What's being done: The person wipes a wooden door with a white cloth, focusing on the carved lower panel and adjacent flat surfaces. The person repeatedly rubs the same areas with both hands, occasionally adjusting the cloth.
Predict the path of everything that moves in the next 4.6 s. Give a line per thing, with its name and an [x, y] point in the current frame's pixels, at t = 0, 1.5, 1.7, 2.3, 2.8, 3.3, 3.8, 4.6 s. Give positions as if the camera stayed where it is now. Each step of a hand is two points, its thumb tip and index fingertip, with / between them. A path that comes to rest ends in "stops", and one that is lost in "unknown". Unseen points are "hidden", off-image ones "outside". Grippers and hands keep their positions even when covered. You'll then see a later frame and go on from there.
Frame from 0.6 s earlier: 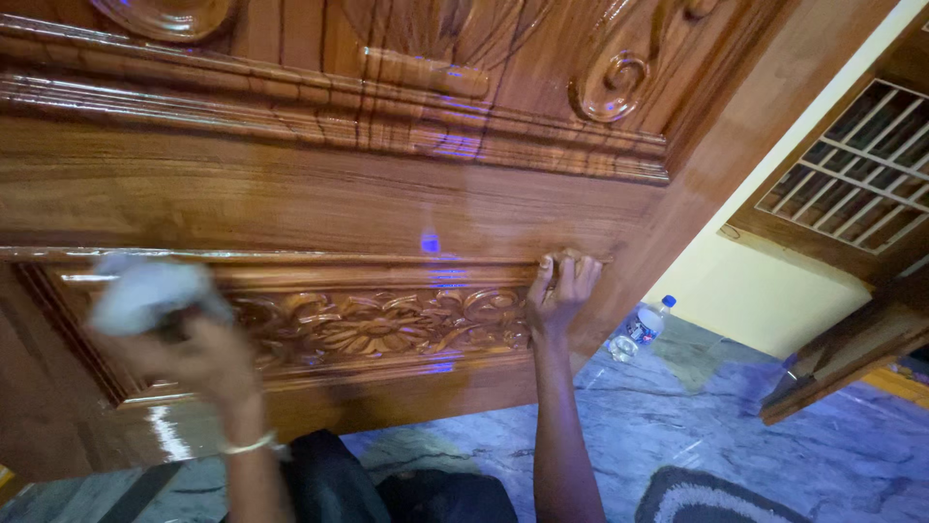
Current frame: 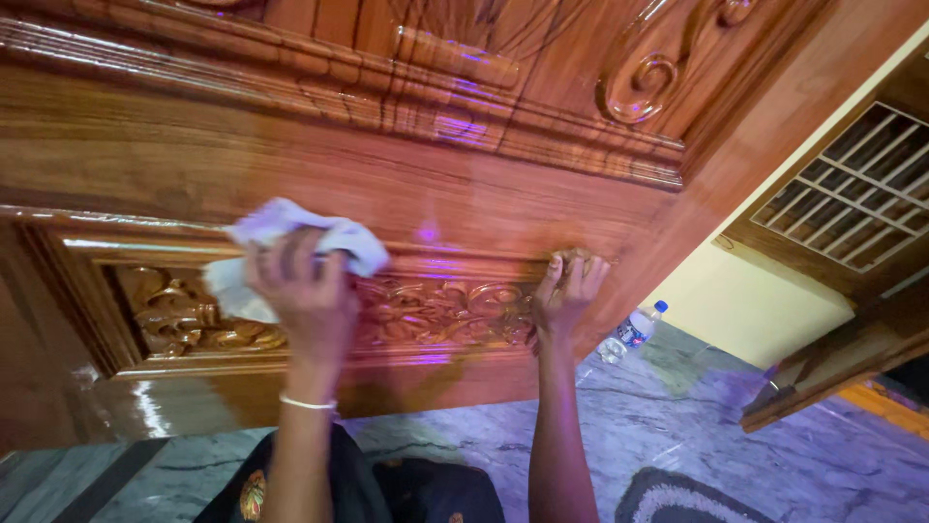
white cloth: [290, 250] [351, 274] [259, 304] [327, 305] [351, 289] [122, 315] [399, 322] [147, 287]
left hand: [337, 262]/[336, 257] [360, 282]/[355, 277] [247, 291]/[208, 280] [365, 310]/[348, 284] [370, 296]/[364, 281] [159, 329]/[77, 332] [422, 324]/[415, 298] [202, 316]/[171, 291]

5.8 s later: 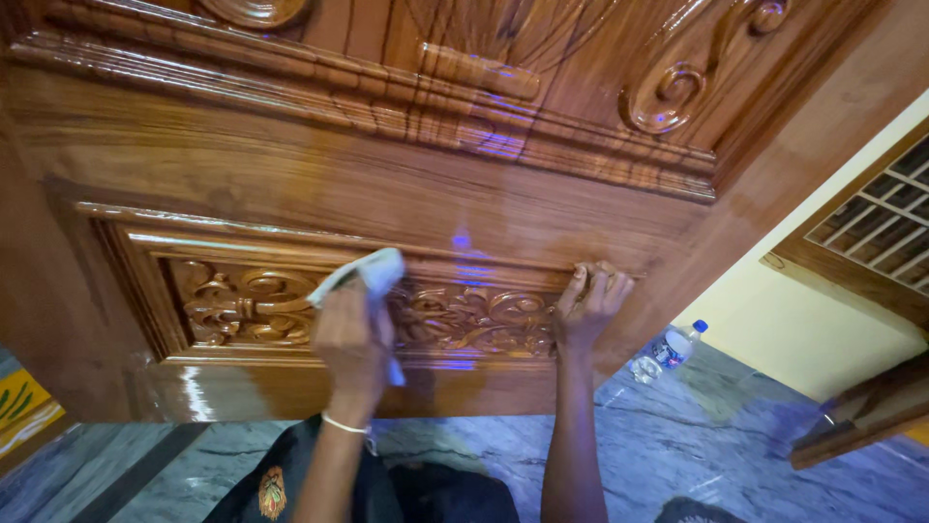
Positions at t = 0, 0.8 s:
white cloth: [364, 286] [336, 322]
left hand: [373, 300]/[361, 282] [376, 301]/[324, 286]

